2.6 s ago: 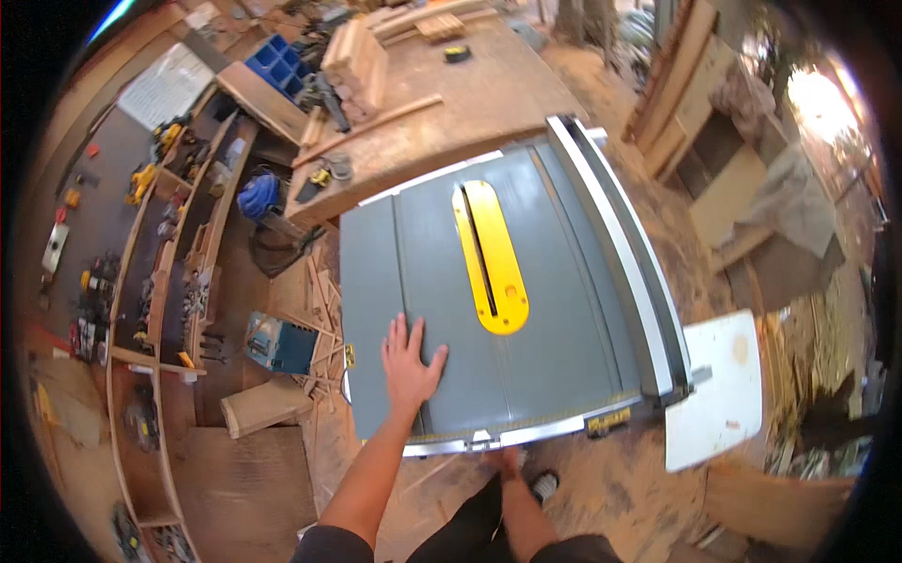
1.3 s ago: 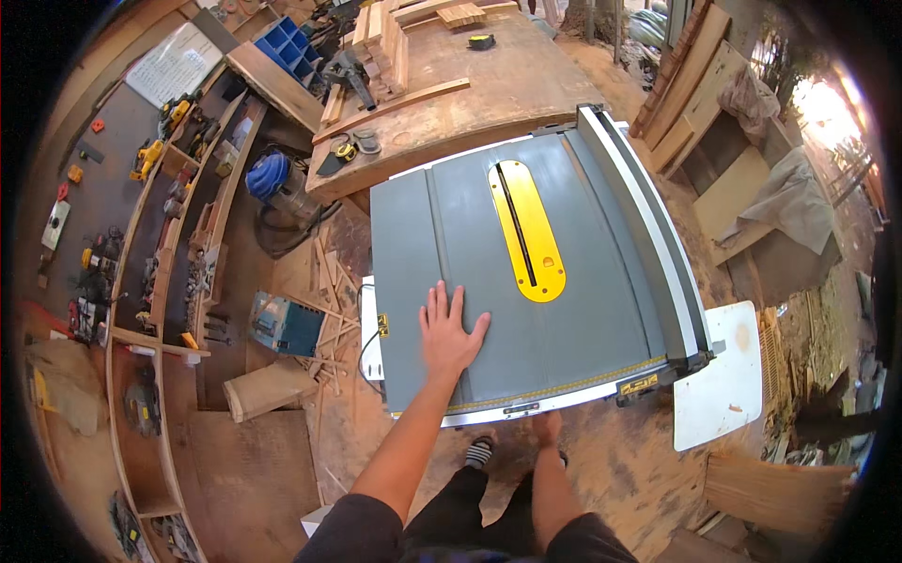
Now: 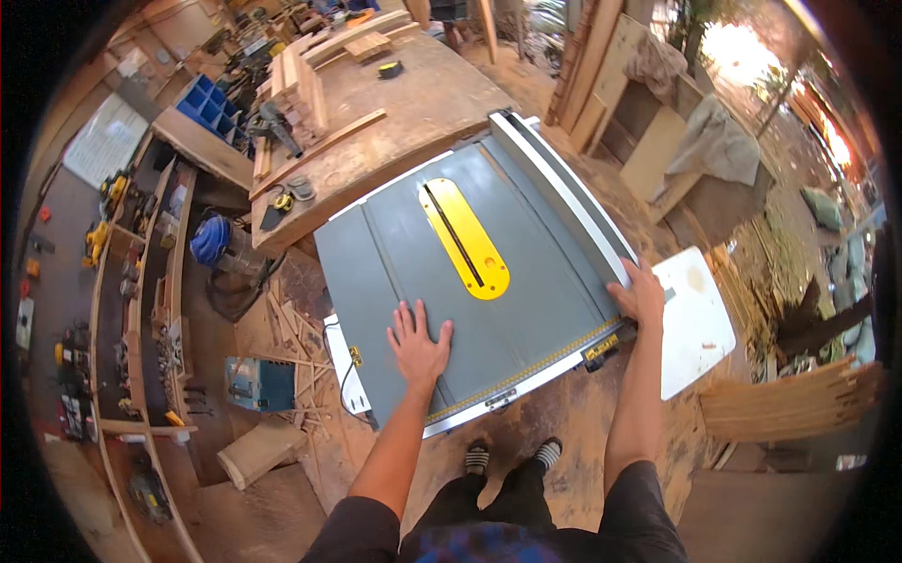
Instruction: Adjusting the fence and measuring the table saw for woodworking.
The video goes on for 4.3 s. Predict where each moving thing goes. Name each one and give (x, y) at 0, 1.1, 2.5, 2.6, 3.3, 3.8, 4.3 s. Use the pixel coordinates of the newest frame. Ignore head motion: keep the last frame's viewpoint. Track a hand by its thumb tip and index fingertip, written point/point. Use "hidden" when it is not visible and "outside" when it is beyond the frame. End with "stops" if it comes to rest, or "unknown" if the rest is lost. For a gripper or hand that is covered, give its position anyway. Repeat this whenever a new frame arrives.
left hand: (447, 324)/(416, 301) (437, 328)/(414, 303) (655, 269)/(613, 248) (653, 272)/(620, 253) (602, 449)/(607, 433) (593, 402)/(599, 384) (587, 459)/(584, 449)
right hand: (611, 288)/(622, 260) (566, 541)/(568, 537) (626, 490)/(624, 486) (610, 519)/(608, 516) (572, 535)/(570, 533) (572, 536)/(569, 534) (642, 514)/(636, 521)

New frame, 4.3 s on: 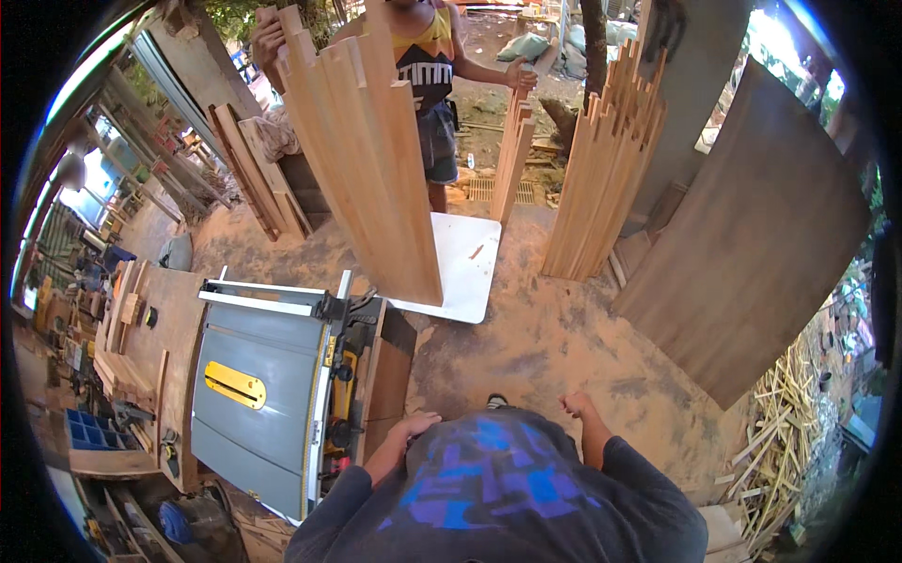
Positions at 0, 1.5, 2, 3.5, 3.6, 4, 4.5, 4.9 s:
glued wood strip panel: (513, 158) (558, 164) (574, 177) (598, 192) stops
left hand: (441, 421)/(441, 416) (587, 144)/(569, 134) (602, 128)/(584, 124) (600, 274)/(590, 285) (586, 295)/(585, 313) (601, 312)/(591, 322) (567, 345)/(560, 351) (565, 394)/(566, 397)
right hand: (556, 400)/(560, 407) (660, 328)/(658, 332) (616, 146)/(616, 134) (653, 205)/(650, 209) (654, 244)/(656, 246) (645, 240)/(644, 244) (582, 190)/(578, 191) (610, 118)/(602, 119)

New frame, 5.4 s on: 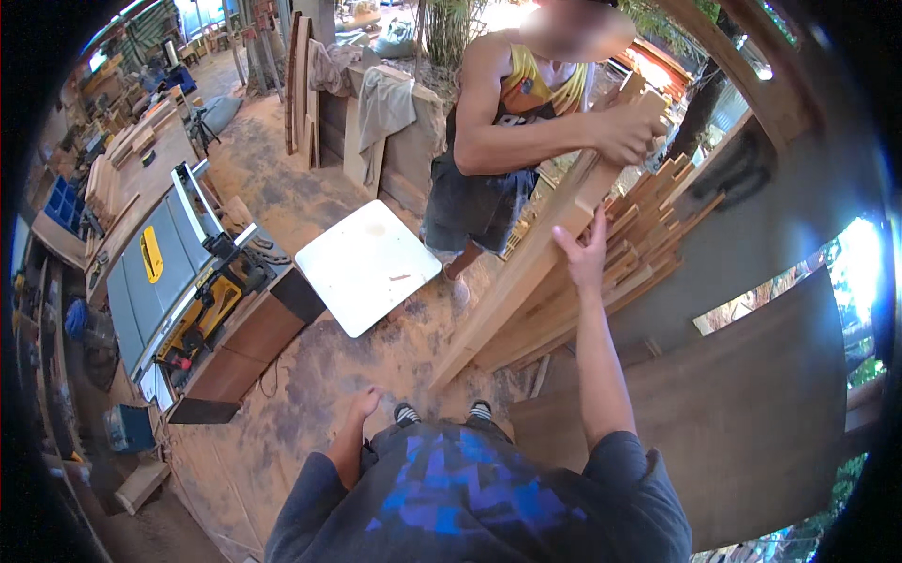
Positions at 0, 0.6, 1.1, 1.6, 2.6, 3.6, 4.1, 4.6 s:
wide glued wood strip panel: (543, 253) (544, 295) (546, 283) stops
left hand: (379, 389)/(379, 391) (385, 433)/(381, 435) (424, 432)/(417, 433) (445, 449)/(435, 449) (375, 459)/(385, 460) unknown
right hand: (563, 227)/(594, 204) (575, 295)/(592, 280) (597, 312)/(604, 311) (539, 398)/(538, 398) (400, 404)/(417, 390) (255, 303)/(256, 302) (194, 234)/(202, 212) (205, 232)/(212, 209)

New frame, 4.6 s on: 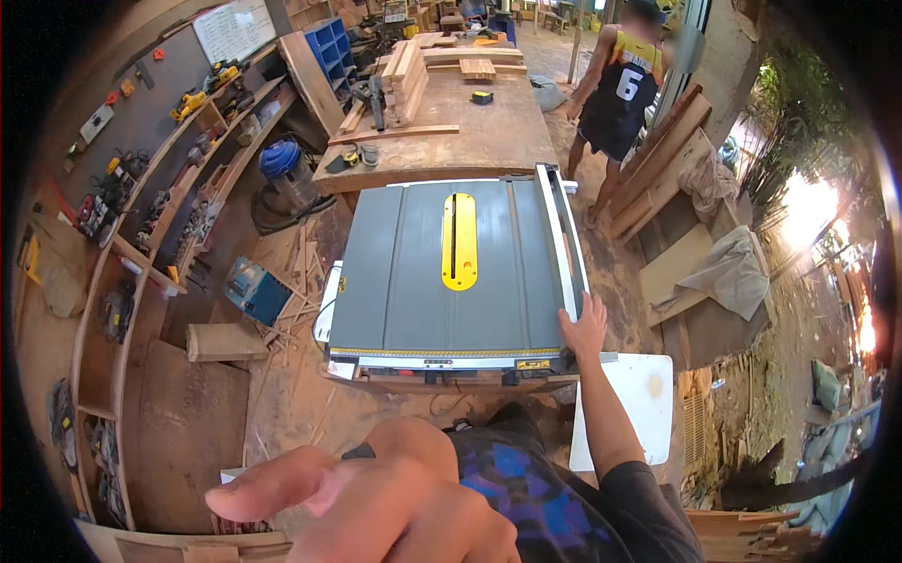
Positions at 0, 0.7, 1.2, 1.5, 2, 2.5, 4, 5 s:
left hand: (223, 505)/outside (155, 432)/(201, 548) (203, 463)/outside (221, 466)/outside (248, 458)/(304, 552) (419, 298)/(477, 296) (194, 505)/outside (388, 345)/(440, 404)

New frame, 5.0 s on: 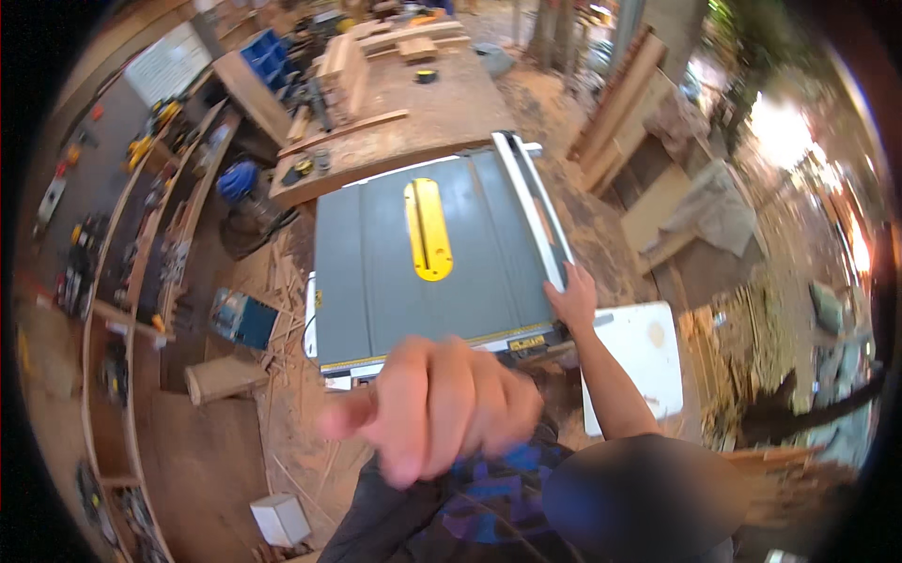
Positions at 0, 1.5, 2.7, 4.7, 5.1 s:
white square-topped stool: (634, 366) (623, 358) (570, 556) hidden hidden
left hand: (328, 410)/(406, 458) (509, 470)/(509, 463) (455, 509)/(459, 506) (493, 495)/(494, 492) (548, 496)/(543, 492)
right hand: (551, 285)/(570, 266) (593, 431)/(595, 440) outside (534, 467)/(530, 461) (583, 512)/(577, 507)

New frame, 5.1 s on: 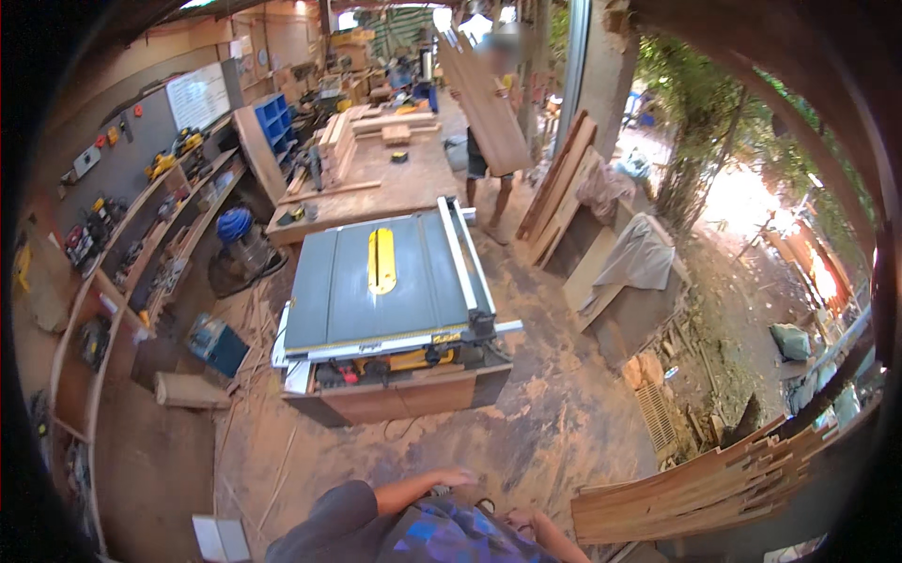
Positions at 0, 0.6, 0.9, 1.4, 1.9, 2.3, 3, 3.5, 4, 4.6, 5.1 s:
yellow and black tape measure: (296, 213) (296, 213) (296, 213) (296, 213) (296, 213) (296, 213) (296, 213) (311, 201) (301, 222) (322, 318) (338, 303)
left hand: (476, 486)/(473, 486) (386, 482)/(384, 478) (365, 478)/(366, 477) (365, 464)/(368, 468) (343, 477)/(349, 483) (353, 425)/(358, 430) (320, 262)/(323, 267) (314, 215)/(314, 204) (306, 227)/(305, 227) (332, 324)/(328, 324) (345, 312)/(347, 309)
right hand: (522, 529)/(517, 526) (511, 507)/(507, 506) (472, 482)/(467, 484) (438, 464)/(441, 461) (474, 495)/(475, 491) (483, 458)/(484, 463) (354, 288)/(356, 281) (351, 281)/(355, 268) (350, 281)/(355, 270) (336, 322)/(339, 326) (353, 315)/(354, 314)

